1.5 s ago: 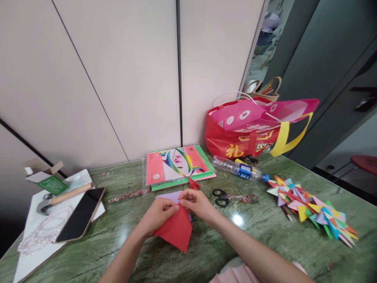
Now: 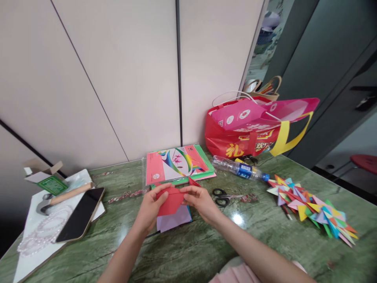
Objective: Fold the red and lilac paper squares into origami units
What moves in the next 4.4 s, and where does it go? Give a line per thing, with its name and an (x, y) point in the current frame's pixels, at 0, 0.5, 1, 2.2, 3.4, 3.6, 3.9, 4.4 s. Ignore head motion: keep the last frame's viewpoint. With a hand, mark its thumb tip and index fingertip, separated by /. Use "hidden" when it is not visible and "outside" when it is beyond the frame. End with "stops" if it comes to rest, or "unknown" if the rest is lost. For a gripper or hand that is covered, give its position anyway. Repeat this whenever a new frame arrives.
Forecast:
red origami paper: (171, 201) (170, 203) (170, 199) (172, 204) (174, 192) stops
left hand: (172, 192)/(173, 184) (172, 193)/(172, 188) (173, 195)/(174, 189) (174, 197)/(175, 189) (176, 197)/(174, 185) (176, 197)/(175, 185) (177, 197)/(176, 187) (178, 199)/(179, 191)
right hand: (183, 195)/(181, 192) (180, 205)/(177, 196) (180, 202)/(178, 198) (181, 214)/(179, 207) (183, 196)/(185, 187) (184, 195)/(185, 187) (184, 195)/(185, 188) (184, 196)/(186, 190)

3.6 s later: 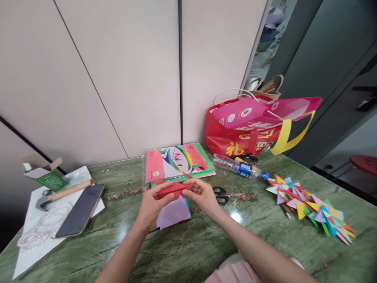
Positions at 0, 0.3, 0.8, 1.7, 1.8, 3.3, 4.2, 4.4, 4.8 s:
left hand: (176, 194)/(174, 183) (177, 194)/(176, 184) (178, 196)/(179, 188) (176, 194)/(177, 188) (175, 193)/(176, 188) (176, 194)/(177, 189) stops

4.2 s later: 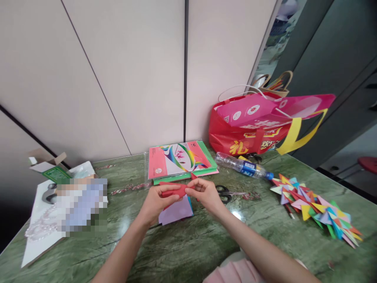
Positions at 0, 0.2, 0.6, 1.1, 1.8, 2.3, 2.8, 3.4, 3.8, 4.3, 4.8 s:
red origami paper: (176, 190) (177, 190) (176, 190) (177, 193) (178, 191) (179, 193) (178, 192) (178, 191) (184, 198) (183, 218) (184, 212)
left hand: (182, 196)/(182, 187) (182, 195)/(182, 187) (181, 193)/(182, 187) (180, 191)/(181, 188) (176, 189)/(178, 186) (179, 192)/(182, 189) (182, 195)/(188, 193) (182, 193)/(185, 186) (173, 183)/(172, 175) (183, 193)/(181, 202) (180, 189)/(179, 199)

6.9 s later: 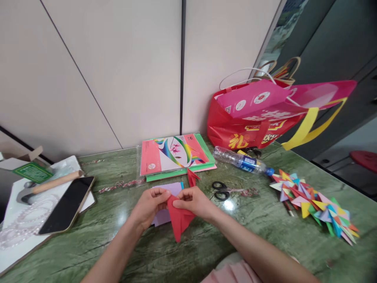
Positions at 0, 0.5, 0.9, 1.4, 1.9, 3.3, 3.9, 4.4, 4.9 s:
red origami paper: (180, 217) (178, 217) (179, 217) (179, 217) (177, 218) (161, 204) (162, 206) (170, 206) (170, 209)
left hand: (173, 193)/(171, 197) (177, 195)/(168, 205) (178, 198)/(171, 205) (177, 194)/(174, 204) (176, 193)/(171, 204) (160, 184)/(155, 193) (162, 187)/(159, 193) (173, 194)/(172, 194) (173, 197)/(169, 196)
right hand: (172, 204)/(177, 206) (173, 204)/(177, 202) (173, 207)/(178, 201) (174, 206)/(178, 201) (173, 203)/(176, 205) (176, 202)/(178, 206) (175, 194)/(175, 196) (174, 196)/(175, 194) (177, 196)/(174, 193)

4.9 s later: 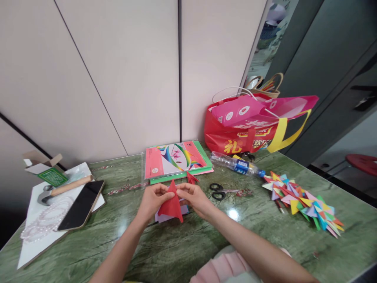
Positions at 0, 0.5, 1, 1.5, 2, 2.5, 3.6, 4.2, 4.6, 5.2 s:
left hand: (175, 194)/(171, 194) (172, 191)/(174, 193) (175, 193)/(177, 192) (175, 192)/(176, 191) (172, 191)/(169, 183) (173, 192)/(173, 190) (174, 191)/(173, 193) (176, 191)/(173, 191) (178, 192)/(174, 196) (178, 193)/(176, 199)
right hand: (178, 192)/(175, 191) (176, 194)/(178, 193) (175, 194)/(177, 193) (176, 193)/(178, 194) (175, 195)/(179, 193) (175, 197)/(177, 193) (176, 195)/(179, 189) (175, 197)/(178, 193) stops

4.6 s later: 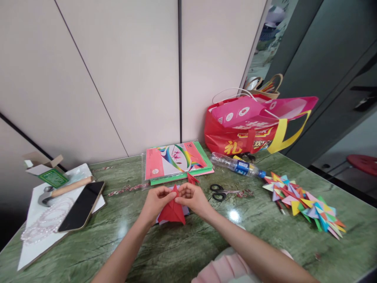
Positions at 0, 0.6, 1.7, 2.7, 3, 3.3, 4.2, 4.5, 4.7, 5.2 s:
red origami paper: (173, 210) (174, 211) (173, 213) (176, 212) (173, 205) (172, 202) (173, 195) (173, 194) (175, 191) (175, 190)
left hand: (178, 193)/(175, 197) (179, 194)/(177, 200) (180, 200)/(180, 204) (182, 199)/(176, 205) (178, 197)/(174, 197) (176, 196)/(173, 197) (180, 198)/(178, 197) (175, 191)/(177, 200) (180, 204)/(179, 198) (181, 200)/(180, 194)
right hand: (175, 201)/(179, 193) (175, 201)/(179, 194) (176, 198)/(179, 198) (181, 188)/(182, 190) (178, 196)/(178, 192) (178, 194)/(177, 192) (177, 199)/(181, 195) (177, 196)/(185, 192) stops

